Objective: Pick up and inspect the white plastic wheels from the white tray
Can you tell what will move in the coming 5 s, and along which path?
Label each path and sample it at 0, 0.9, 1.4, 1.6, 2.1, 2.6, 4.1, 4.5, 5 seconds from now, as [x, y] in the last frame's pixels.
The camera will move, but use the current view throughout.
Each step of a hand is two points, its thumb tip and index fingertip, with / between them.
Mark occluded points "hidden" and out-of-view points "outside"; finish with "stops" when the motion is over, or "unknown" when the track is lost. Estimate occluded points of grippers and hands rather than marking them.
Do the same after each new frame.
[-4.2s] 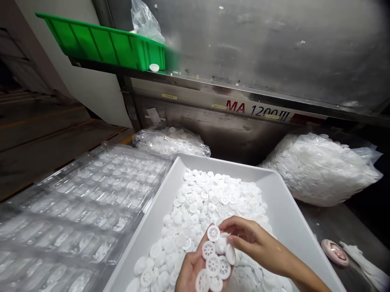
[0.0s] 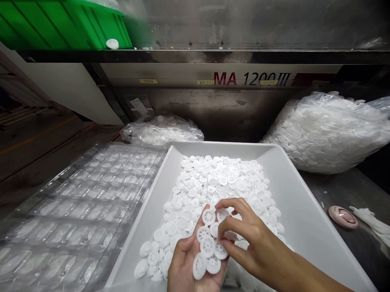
left hand: [200, 234]/[207, 209] [188, 236]/[199, 209] [186, 233]/[202, 205] [187, 234]/[202, 206] [187, 236]/[204, 207] [188, 236]/[206, 207] [190, 235]/[208, 206] [189, 237]/[208, 209] [191, 234]/[211, 206]
right hand: [230, 241]/[223, 243] [233, 251]/[227, 230] [232, 250]/[226, 230] [230, 251]/[224, 230] [232, 225]/[222, 201] [229, 226]/[218, 201] [233, 238]/[221, 212] [237, 250]/[229, 224] [237, 267]/[222, 218]

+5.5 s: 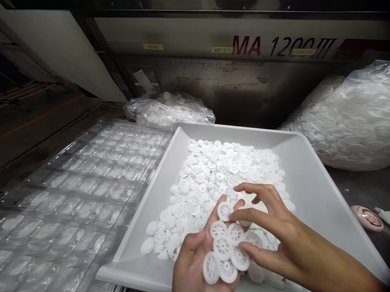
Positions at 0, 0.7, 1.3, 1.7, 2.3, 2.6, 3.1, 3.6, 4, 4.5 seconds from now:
handful of white plastic wheels: [225, 245] [225, 242] [224, 243] [229, 242] [231, 243] [230, 243] [230, 239] [228, 235] stops
white plastic wheel: [245, 217] [253, 215] hidden hidden hidden hidden hidden hidden hidden hidden
left hand: [204, 225]/[226, 198] [207, 224]/[224, 198] [211, 221]/[230, 200] [216, 218]/[232, 197] [215, 218]/[231, 199] [215, 216]/[232, 204] [212, 217]/[226, 196] [207, 223]/[224, 200] [200, 219]/[224, 195] [200, 221]/[219, 198]
right hand: [247, 248]/[235, 229] [257, 212]/[260, 213] [232, 256]/[221, 239] [243, 245]/[235, 234] [252, 230]/[246, 216] [249, 238]/[240, 222] [250, 257]/[240, 239] [252, 263]/[255, 277] [258, 270]/[252, 290] [259, 265]/[269, 289]

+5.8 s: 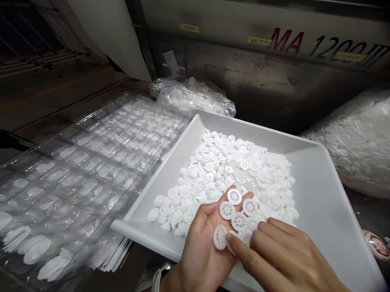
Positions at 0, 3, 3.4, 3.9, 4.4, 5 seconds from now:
handful of white plastic wheels: [236, 217] [224, 222] [224, 222] [222, 218] [221, 214] [251, 250]
left hand: [220, 199]/[243, 184] [202, 198]/[217, 179] [204, 198]/[220, 180] unknown
right hand: [250, 257]/[229, 243] [220, 283]/[224, 273] [228, 264]/[223, 270] outside [337, 226]/[325, 185] [276, 220]/[267, 203]

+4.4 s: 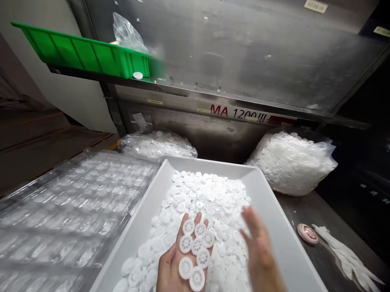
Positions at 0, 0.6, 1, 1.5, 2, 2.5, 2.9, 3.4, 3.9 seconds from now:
handful of white plastic wheels: [196, 250] [215, 265] [212, 278] [217, 277] [229, 269] [232, 269] [235, 272] [238, 276] [233, 275]
small bunch of white plastic wheels: hidden hidden hidden hidden hidden [208, 280] [197, 273] [201, 272] [200, 276]
left hand: [183, 240]/[186, 217] [209, 262]/[197, 229] [187, 253]/[178, 226] [198, 259]/[193, 233] [211, 260]/[202, 243] [209, 263]/[200, 249] [200, 254]/[201, 237] [207, 251]/[206, 233] [205, 253]/[212, 233]
right hand: [259, 226]/[253, 202] [233, 237]/[221, 225] [230, 243]/[224, 243] [231, 243]/[227, 244] [239, 243]/[235, 246] [238, 246]/[234, 244] [239, 245]/[238, 246] [239, 245]/[226, 252] [217, 283]/[210, 266]

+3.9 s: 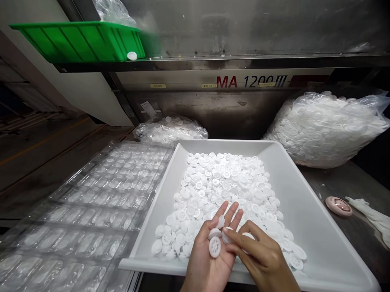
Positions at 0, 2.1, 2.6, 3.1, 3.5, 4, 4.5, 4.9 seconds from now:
handful of white plastic wheels: [247, 238] hidden hidden [247, 233] [223, 235] [217, 232] stops
small bunch of white plastic wheels: [217, 238] outside outside hidden hidden hidden hidden hidden
left hand: [220, 220]/[226, 204] outside outside unknown

